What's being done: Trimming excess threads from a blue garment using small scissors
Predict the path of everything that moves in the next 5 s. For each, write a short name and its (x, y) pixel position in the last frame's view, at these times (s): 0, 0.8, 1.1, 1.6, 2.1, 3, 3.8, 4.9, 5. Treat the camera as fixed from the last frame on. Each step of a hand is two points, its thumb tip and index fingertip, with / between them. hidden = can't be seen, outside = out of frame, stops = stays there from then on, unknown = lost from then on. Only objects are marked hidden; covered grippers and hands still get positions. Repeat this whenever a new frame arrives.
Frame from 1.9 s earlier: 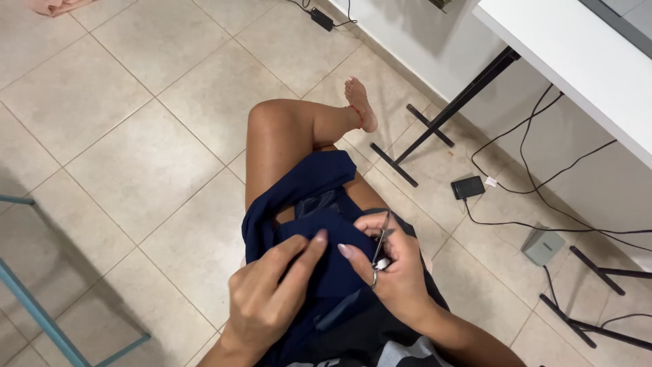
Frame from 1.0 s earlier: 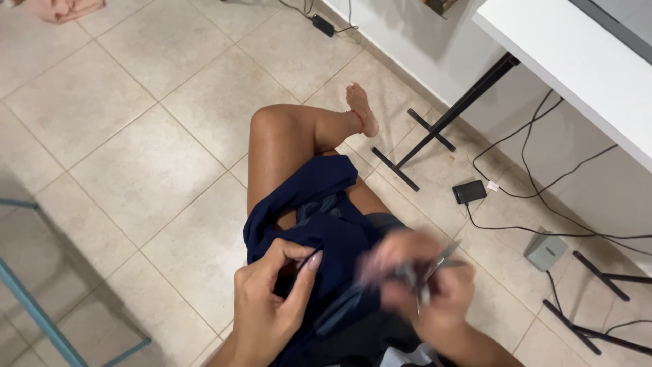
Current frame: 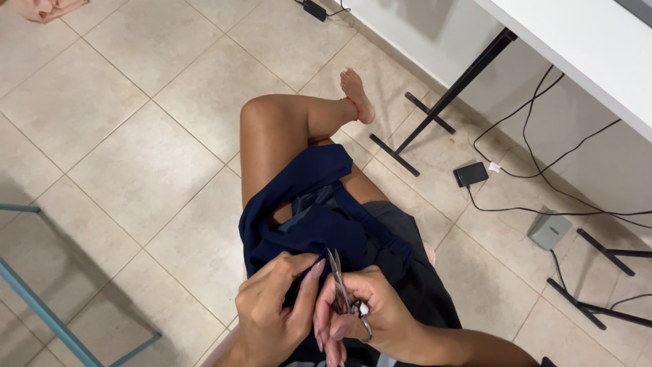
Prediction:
small white-handled scissors: (345, 293) (359, 272) (381, 261) (369, 283) (401, 284) (350, 292) (380, 268) (386, 317) (355, 297)
left hand: (317, 263)/(318, 265) (324, 284)/(333, 274) (319, 275)/(322, 273) (323, 264)/(312, 256) (308, 257)/(308, 251) (320, 270)/(321, 266) (313, 265)/(315, 259) (312, 243)/(293, 226) (318, 250)/(293, 229)
right hand: (327, 328)/(325, 326) (328, 297)/(341, 307) (330, 264)/(337, 247) (337, 257)/(338, 254) (351, 289)/(370, 270) (324, 320)/(335, 310) (338, 260)/(344, 255) (356, 349)/(350, 298) (338, 331)/(332, 299)

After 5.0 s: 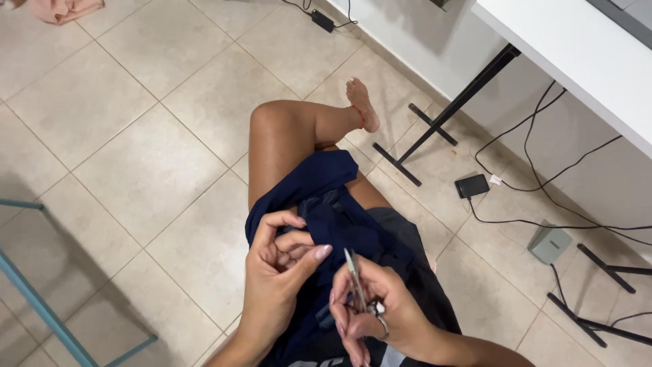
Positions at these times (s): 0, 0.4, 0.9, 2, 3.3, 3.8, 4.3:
left hand: (326, 250)/(302, 228) (331, 254)/(304, 234) (338, 257)/(310, 242) (345, 263)/(319, 253) (339, 257)/(339, 280) (340, 258)/(342, 278) (340, 264)/(323, 290)
right hand: (346, 327)/(338, 298) (346, 327)/(335, 308) (335, 320)/(342, 318) (361, 305)/(358, 316) (349, 327)/(351, 330) (336, 323)/(355, 328) (361, 327)/(346, 344)

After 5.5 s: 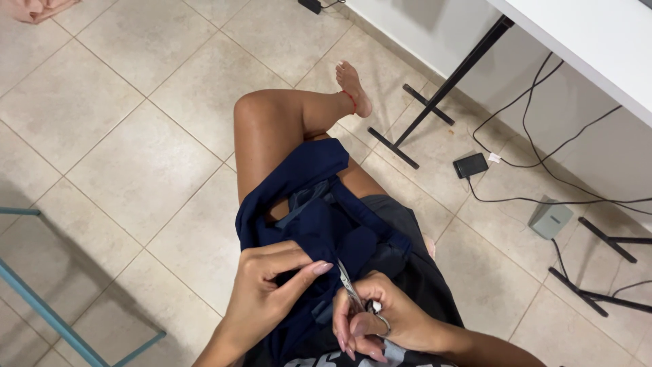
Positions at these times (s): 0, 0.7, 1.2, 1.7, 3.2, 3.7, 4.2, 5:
navy blue garment: (316, 217) (316, 218) (318, 219) (317, 219) (300, 219) (286, 243) (262, 255) (129, 195)
small white-handled scissors: (359, 300) (361, 302) (364, 296) (369, 304) (358, 242) (341, 181) (321, 209) (309, 206)
left hand: (330, 262)/(318, 283) (340, 267)/(330, 284) (345, 273)/(347, 280) (330, 273)/(338, 283) (307, 236)/(312, 215) (262, 217)/(261, 212) (191, 203)/(192, 201) outside
right hand: (354, 327)/(346, 337) (334, 322)/(352, 339) (336, 317)/(357, 333) (375, 329)/(361, 349) (345, 214)/(344, 219) (308, 185)/(304, 156) (280, 208)/(292, 203) (279, 217)/(284, 189)

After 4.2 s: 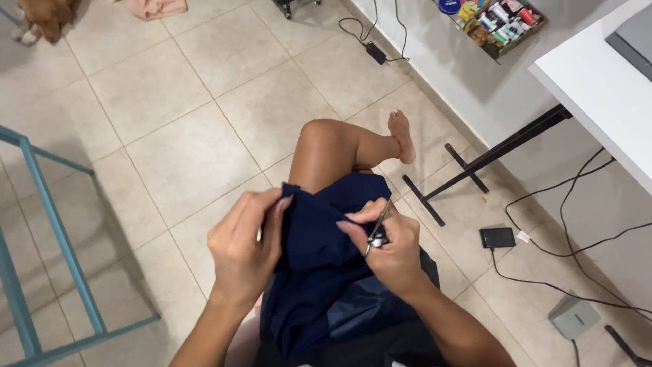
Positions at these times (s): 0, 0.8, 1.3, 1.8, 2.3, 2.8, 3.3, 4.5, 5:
navy blue garment: (321, 257) (230, 178) (244, 207) (301, 208) (434, 225) (395, 187) (339, 222) (351, 206) (364, 216)
small white-handled scissors: (377, 232) (358, 229) (406, 172) (443, 158) (558, 87) (438, 106) (403, 173) (416, 294) (390, 301)
left hand: (282, 197)/(283, 195) (75, 4)/(86, 22) (257, 81)/(248, 101) (392, 167)/(365, 187) (333, 276)/(287, 161) (403, 289)/(366, 202) (310, 216)/(325, 211) (337, 240)/(286, 255) (344, 253)/(331, 265)
right hand: (341, 222)/(353, 221) (329, 231)/(340, 208) (410, 156)/(399, 150) (418, 166)/(421, 131) (528, 106)/(521, 44) (433, 85)/(409, 47) (378, 173)/(393, 166) (398, 358)/(350, 276) (397, 351)/(355, 317)

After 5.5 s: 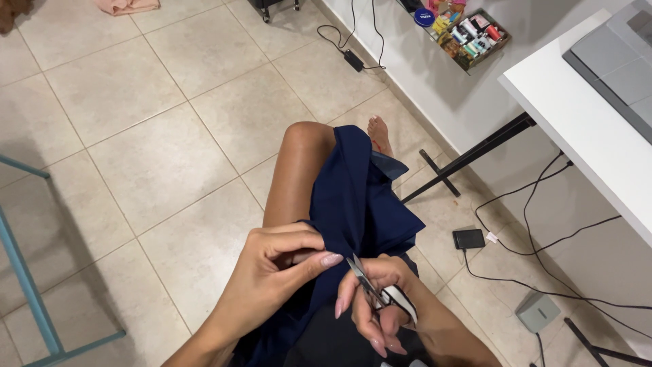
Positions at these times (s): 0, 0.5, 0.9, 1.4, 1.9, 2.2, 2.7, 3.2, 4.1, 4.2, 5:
navy blue garment: (354, 212) (363, 208) (366, 208) (369, 206) (373, 207) stops
small white-handled scissors: (379, 293) (370, 300) (375, 300) (386, 302) (379, 303) (377, 299) (386, 297) (387, 295) (379, 300) (378, 300) (394, 297)
left hand: (339, 256)/(332, 270) (344, 252)/(340, 261) (349, 254)/(348, 259) (349, 257)/(360, 260) (360, 262)/(356, 270) (360, 260)/(352, 272) (366, 270)/(338, 277) (362, 271)/(355, 264) (365, 262)/(365, 248) (366, 262)/(365, 251) (370, 268)/(373, 247)
right hand: (388, 324)/(341, 312) (337, 320)/(334, 300) (345, 320)/(343, 305) (378, 325)/(349, 309) (350, 316)/(349, 306) (352, 309)/(351, 303) (381, 309)/(359, 309) (379, 308)/(358, 307) (353, 318)/(339, 310) (342, 316)/(342, 311) (393, 306)/(356, 326)

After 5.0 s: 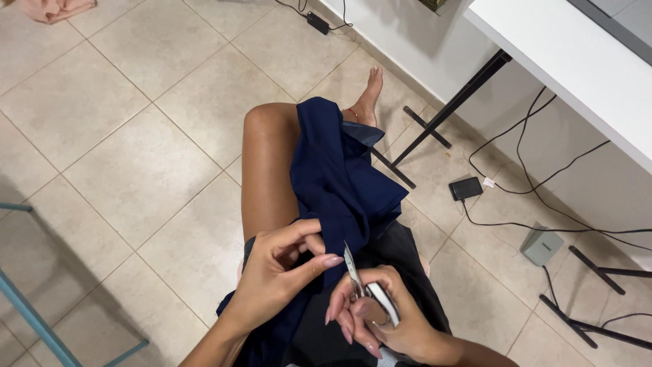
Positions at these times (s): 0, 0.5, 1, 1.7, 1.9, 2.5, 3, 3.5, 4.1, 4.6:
navy blue garment: (334, 192) (336, 192) (340, 190) (347, 190) stops
small white-handled scissors: (365, 288) (360, 295) (370, 294) (380, 297) (383, 296) (389, 293) (384, 298) (382, 301) (380, 300) (386, 300)
left hand: (339, 259)/(339, 236) (336, 264)/(339, 248) (348, 246)/(329, 253) (352, 252)/(343, 242) (354, 252)/(343, 238) (359, 260)/(347, 237) (356, 260)/(346, 235) (351, 254)/(346, 259) (353, 256)/(358, 247) (359, 259)/(360, 252)
right hand: (358, 304)/(332, 323) (328, 310)/(327, 315) (335, 308)/(332, 309) (345, 310)/(350, 318) (353, 309)/(352, 319) (379, 304)/(361, 324) (354, 310)/(354, 323) (352, 317)/(350, 326) (340, 314)/(349, 321) (353, 311)/(356, 325)

